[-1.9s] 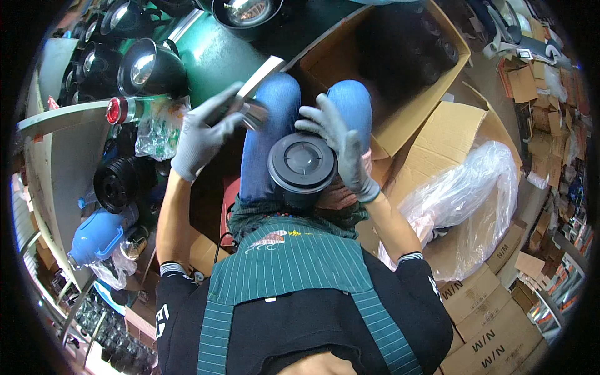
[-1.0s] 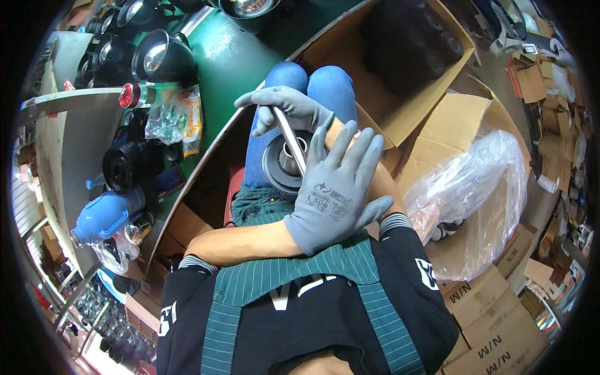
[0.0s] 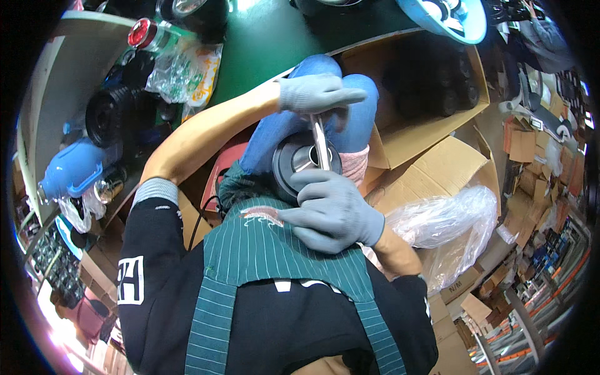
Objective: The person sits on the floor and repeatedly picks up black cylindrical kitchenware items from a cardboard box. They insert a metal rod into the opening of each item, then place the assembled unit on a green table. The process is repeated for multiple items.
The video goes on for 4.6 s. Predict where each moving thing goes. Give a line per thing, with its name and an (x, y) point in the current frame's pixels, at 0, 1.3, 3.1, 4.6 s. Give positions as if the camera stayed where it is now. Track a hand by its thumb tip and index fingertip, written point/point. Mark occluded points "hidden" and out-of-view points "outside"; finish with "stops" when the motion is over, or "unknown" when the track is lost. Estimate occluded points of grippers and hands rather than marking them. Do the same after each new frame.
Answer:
metal T-handle wrench: (321, 148) (254, 53) stops
black thermos jug: hidden hidden (319, 104) (290, 120)
right hand: (298, 229)/(290, 211) (352, 87)/(311, 75) (335, 172)/(363, 154) (380, 122)/(394, 73)

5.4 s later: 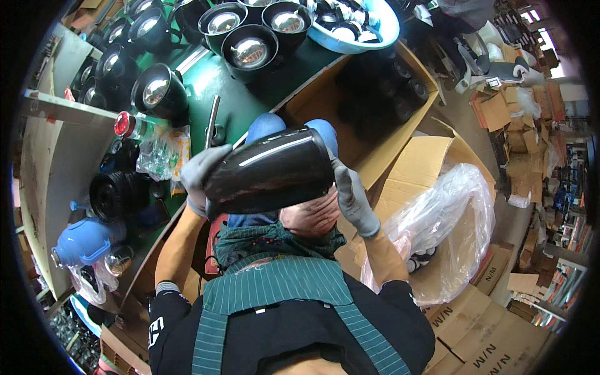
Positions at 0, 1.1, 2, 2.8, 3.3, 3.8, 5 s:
black thermos jug: (269, 172) (258, 190) (280, 196) (260, 184) (258, 178) (278, 198) (295, 177)
round black base cap: (324, 157) (312, 187) (337, 186) (319, 187) (319, 178) (333, 194) (324, 149)
left hand: (231, 166)/(228, 146) (230, 183)/(235, 169) (253, 193)/(260, 173) (209, 172)/(221, 164) (215, 164)/(224, 154) (241, 186)/(249, 161) (264, 197)/(256, 174)
right hand: (328, 179)/(321, 145) (312, 213)/(312, 147) (328, 164)/(310, 165) (312, 236)/(324, 145) (310, 230)/(332, 150) (329, 169)/(307, 170) (345, 150)/(317, 128)

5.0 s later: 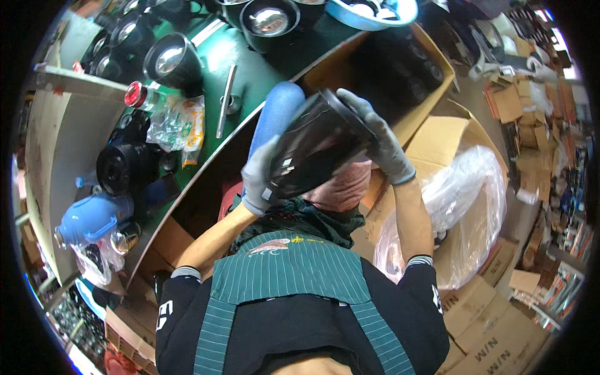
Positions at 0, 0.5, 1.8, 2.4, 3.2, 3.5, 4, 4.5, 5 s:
metal T-handle wrench: (227, 102) (230, 94) (303, 149) (294, 152) (220, 92) stops
black thermos jug: (317, 145) (305, 165) (297, 180) (297, 180) (296, 178) (319, 115) outside outside hidden
round black base cap: (349, 116) (306, 151) (308, 169) (295, 167) (297, 166) (371, 90) outside hidden hidden
left hand: (282, 167)/(276, 143) (238, 104)/(226, 87) (323, 184)/(311, 128) (276, 106)/(291, 109) (226, 104)/(214, 105) (249, 154)/(230, 122) outside outside (158, 4)/outside
right hand: (372, 117)/(341, 96) (322, 122)/(304, 114) (289, 107)/(271, 107) (339, 184)/(328, 189) (304, 205)/(310, 150) (379, 118)/(356, 99) (334, 104)/(302, 105) (344, 111)/(308, 107) (315, 105)/(294, 98)

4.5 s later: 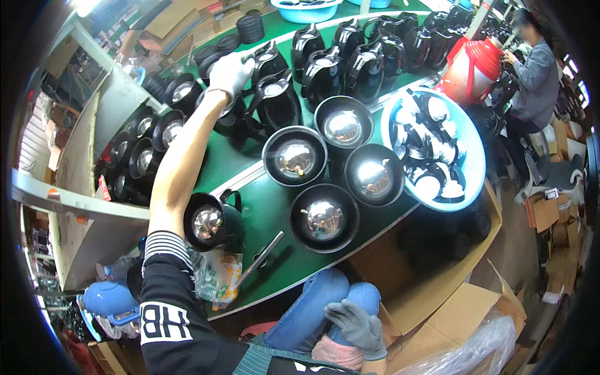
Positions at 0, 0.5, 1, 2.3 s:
black thermos jug: (232, 116) (195, 116) (292, 349) (233, 320)
left hand: (249, 64)/(249, 62) (188, 139)/(184, 121) outside (278, 289)/(274, 280)
right hand: (375, 315)/(342, 301) (347, 319)/(330, 299) (310, 374)/outside (390, 234)/(412, 227)

